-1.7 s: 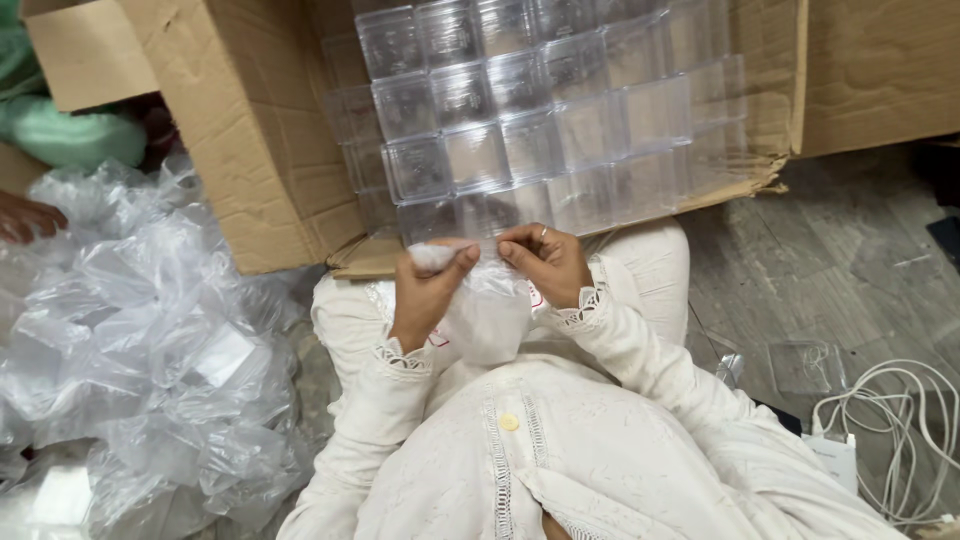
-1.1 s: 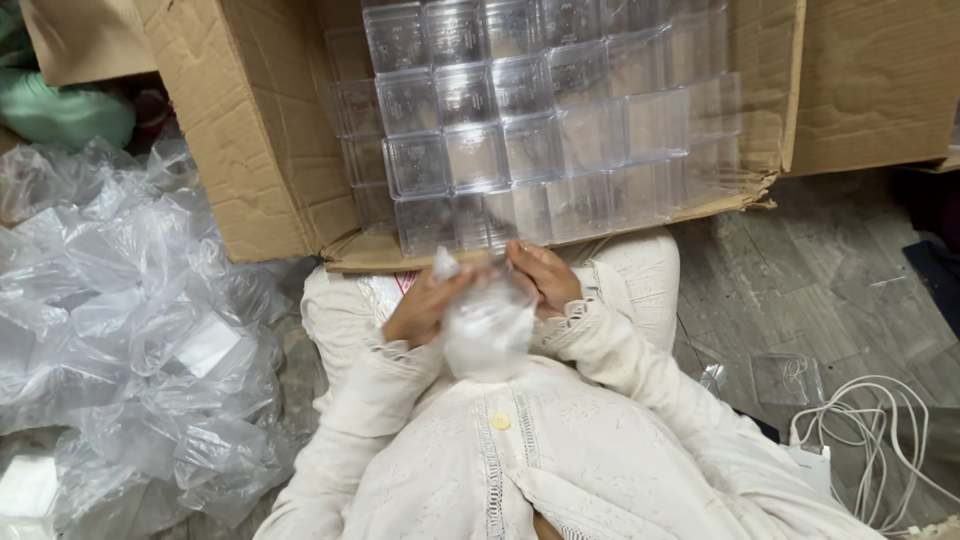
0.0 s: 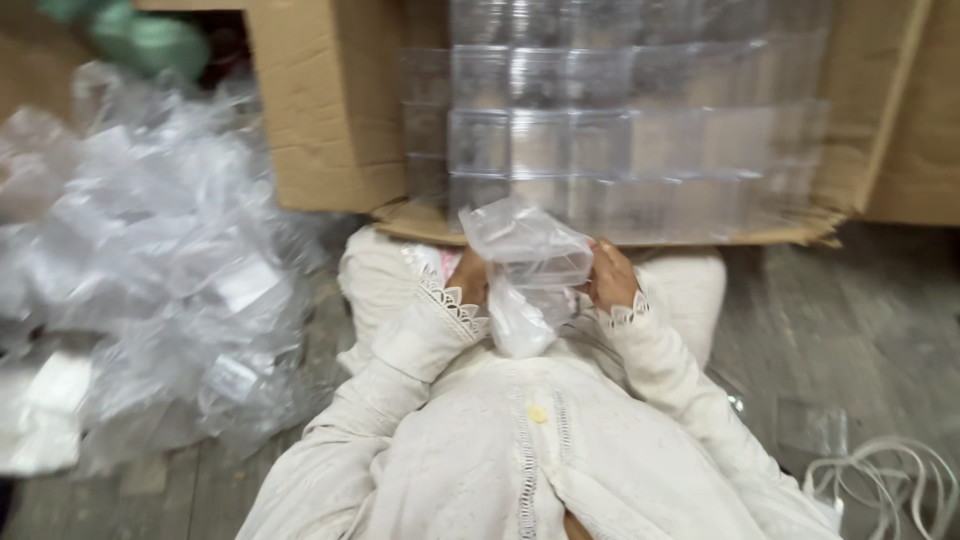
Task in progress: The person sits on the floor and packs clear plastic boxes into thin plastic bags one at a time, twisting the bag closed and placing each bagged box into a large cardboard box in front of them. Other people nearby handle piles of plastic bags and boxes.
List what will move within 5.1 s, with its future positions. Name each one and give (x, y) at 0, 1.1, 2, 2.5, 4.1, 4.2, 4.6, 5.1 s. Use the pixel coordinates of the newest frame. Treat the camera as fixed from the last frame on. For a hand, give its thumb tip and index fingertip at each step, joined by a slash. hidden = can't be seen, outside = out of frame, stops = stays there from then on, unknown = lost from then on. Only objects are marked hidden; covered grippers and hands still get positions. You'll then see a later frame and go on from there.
bunch of thin plastic bags: (518, 312) (327, 248) (541, 329) (614, 234) (335, 246) (399, 263) (460, 274) (511, 294)
left hand: (522, 244)/(524, 254) (282, 177)/(298, 168) (544, 266)/(554, 281) (630, 129)/(623, 125) (294, 178)/(303, 169) (332, 181)/(338, 166) (439, 201)/(437, 224) (510, 218)/(510, 214)
right hand: (589, 246)/(579, 253) (415, 233)/(418, 218) (595, 271)/(589, 276) (702, 127)/(700, 136) (378, 222)/(380, 197) (378, 225)/(384, 211) (488, 196)/(475, 207) (540, 221)/(533, 227)

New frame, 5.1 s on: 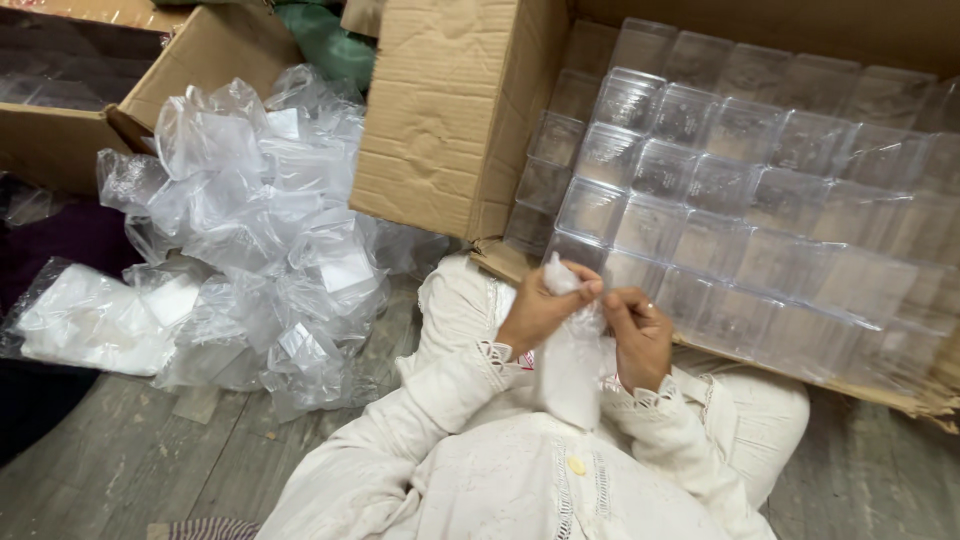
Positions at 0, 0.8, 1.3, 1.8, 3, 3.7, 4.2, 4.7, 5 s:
bunch of thin plastic bags: (570, 357) (651, 360) (649, 400) (560, 390) (514, 345) (564, 324) (568, 339) (575, 345) (572, 347)
clear plastic box piece: hidden (698, 322) (689, 383) (606, 354) hidden hidden hidden hidden hidden
left hand: (592, 289)/(592, 285) (681, 284)/(674, 287) (674, 334)/(668, 340) (561, 356)/(576, 364) (524, 296)/(524, 299) (586, 271)/(563, 288) (590, 285)/(584, 282) (586, 286)/(591, 283) (596, 300)/(599, 294)
right hand: (617, 299)/(609, 302) (752, 327)/(765, 315) (724, 372)/(723, 366) (589, 311)/(583, 311) unknown

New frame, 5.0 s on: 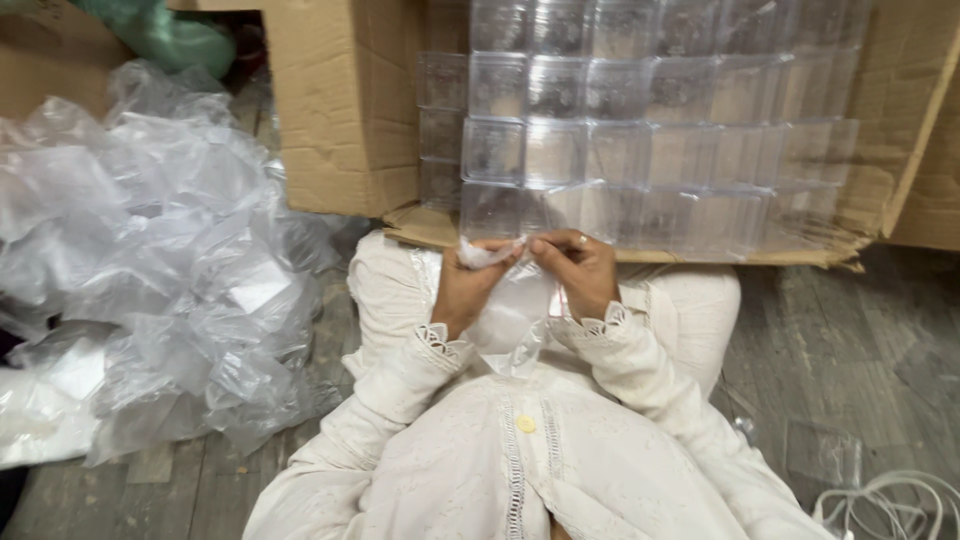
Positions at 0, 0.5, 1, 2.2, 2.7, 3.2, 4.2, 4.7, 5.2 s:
bunch of thin plastic bags: (507, 307) (520, 311) (526, 319) (569, 274) (415, 334) (402, 363) (395, 286) (480, 304) (501, 325)
clear plastic box piece: (579, 212) (579, 212) (579, 212) (597, 238) (422, 278) (411, 287) hidden hidden hidden
left hand: (517, 254)/(520, 246) (528, 257)/(521, 266) (522, 269)/(530, 279) (556, 204)/(562, 196) (388, 247)/(393, 262) (396, 289)/(408, 296) (374, 217)/(371, 204) (484, 245)/(483, 247) (494, 259)/(505, 271)
right hand: (538, 248)/(532, 243) (548, 250)/(546, 250) (564, 255)/(560, 258) (629, 195)/(629, 198) (468, 242)/(467, 254) (426, 258)/(421, 259) (395, 235)/(391, 222) (517, 232)/(512, 240) (580, 255)/(574, 263)

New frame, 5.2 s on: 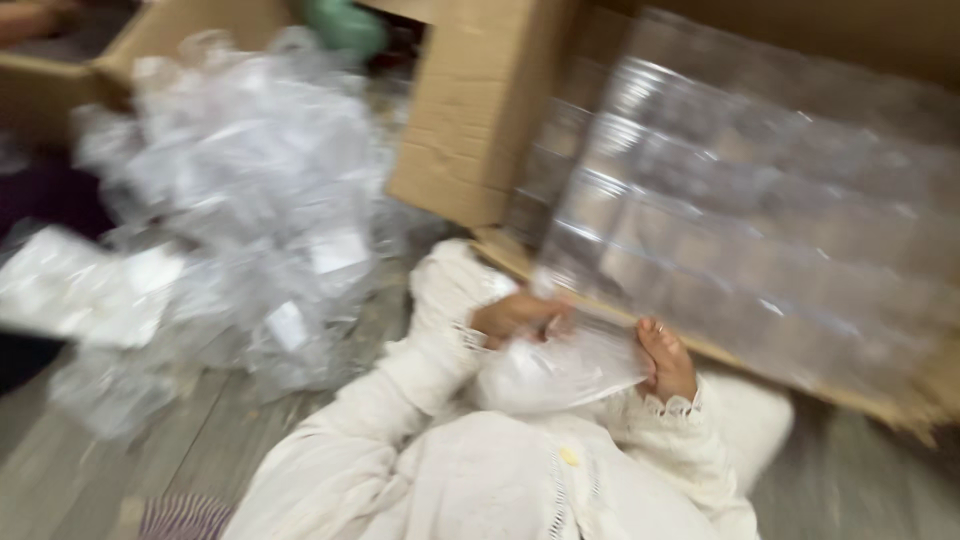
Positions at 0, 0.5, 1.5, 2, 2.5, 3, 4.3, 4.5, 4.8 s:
bunch of thin plastic bags: (547, 370) (647, 382) (596, 400) (329, 225) (453, 340) (493, 254) (524, 112) (496, 199) (497, 302)
clear plastic box piece: hidden (717, 343) (668, 380) (296, 142) hidden hidden hidden hidden hidden
left hand: (567, 308)/(572, 322) (691, 313)/(694, 312) (627, 354)/(631, 377) (298, 132)/(297, 178) (465, 254)/(477, 271) (525, 172)/(521, 174) (594, 64)/(559, 64) (547, 158)/(516, 160) (543, 269)/(514, 264)
right hand: (643, 331)/(634, 337) (782, 354)/(790, 345) (670, 343)/(661, 344) (578, 290)/(578, 291) (712, 326)/(727, 327) (942, 282)/outside unknown

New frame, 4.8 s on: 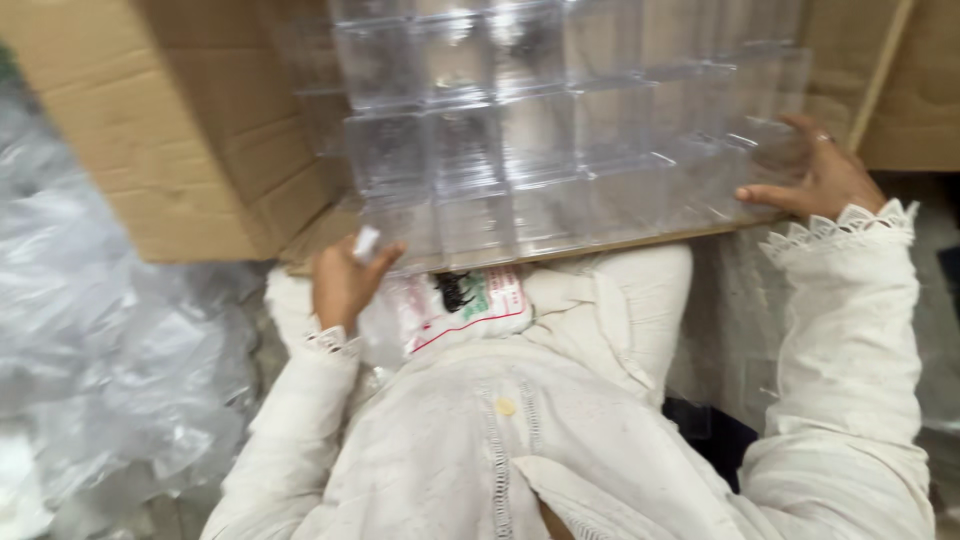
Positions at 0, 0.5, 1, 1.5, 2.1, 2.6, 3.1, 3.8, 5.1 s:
bunch of thin plastic bags: (375, 307) (389, 332) (406, 364) (424, 369) (386, 386) (395, 309) (352, 396) (173, 334) (449, 344)
clear plastic box piece: hidden hidden hidden hidden hidden (402, 253) (372, 336) (78, 257) hidden
left hand: (402, 246)/(372, 252) (366, 254)/(377, 241) (382, 319)/(378, 323) (401, 322)/(401, 323) (346, 339)/(362, 329) (350, 240)/(358, 237) (338, 328)/(342, 329) (100, 245)/(87, 279) (442, 290)/(450, 296)
right hand: (746, 202)/(792, 116) (621, 224)/(607, 195) (427, 300)/(419, 300) (434, 307)/(431, 309) (448, 292)/(447, 280) (442, 227)/(445, 231) (372, 289)/(381, 290) (399, 306)/(405, 299) (485, 265)/(476, 288)

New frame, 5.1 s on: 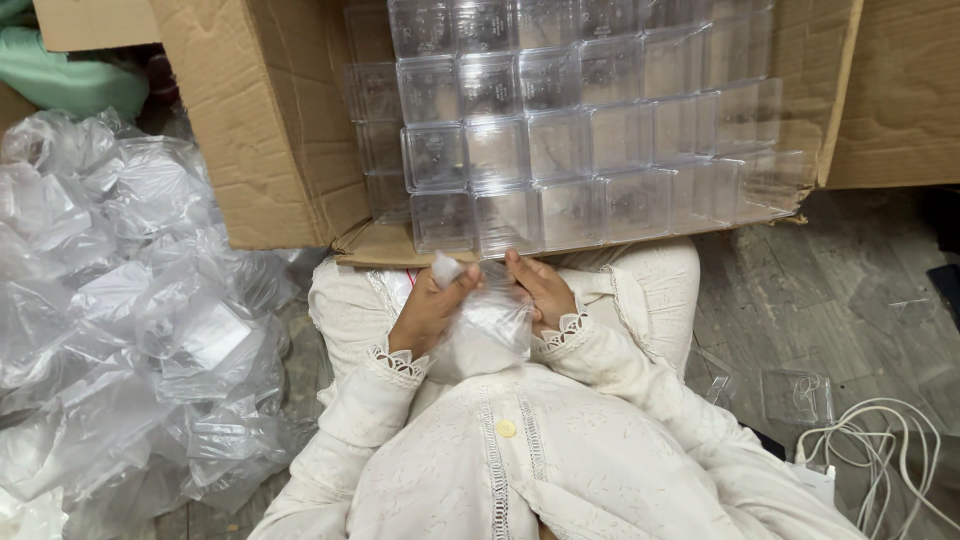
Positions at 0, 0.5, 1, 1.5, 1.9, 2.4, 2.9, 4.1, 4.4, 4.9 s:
bunch of thin plastic bags: (480, 327) (459, 309) (474, 322) (459, 346) (237, 298) (431, 284) (467, 290) (543, 273) (539, 304) (378, 326)
clear plastic box piece: hidden (495, 246) (491, 282) (481, 299) (134, 219) hidden hidden hidden hidden hidden
clear plastic box piece: hidden hidden hidden hidden hidden hidden hidden (563, 222) (549, 275) (395, 270)
left hand: (476, 272)/(482, 280) (453, 240)/(459, 224) (460, 264)/(471, 255) (462, 316)/(482, 318) (140, 233)/(173, 248) (378, 213)/(390, 194) (466, 222)/(446, 242) (523, 201)/(526, 211) (516, 239)/(514, 248) (330, 268)/(351, 266)
right hand: (515, 253)/(505, 276) (525, 228)/(529, 211) (542, 249)/(541, 251) (496, 261)/(496, 266) (470, 276)/(471, 274) (436, 247)/(430, 209) (479, 244)/(477, 228) (599, 204)/(599, 200) (579, 248)/(578, 252) (502, 260)/(506, 245)

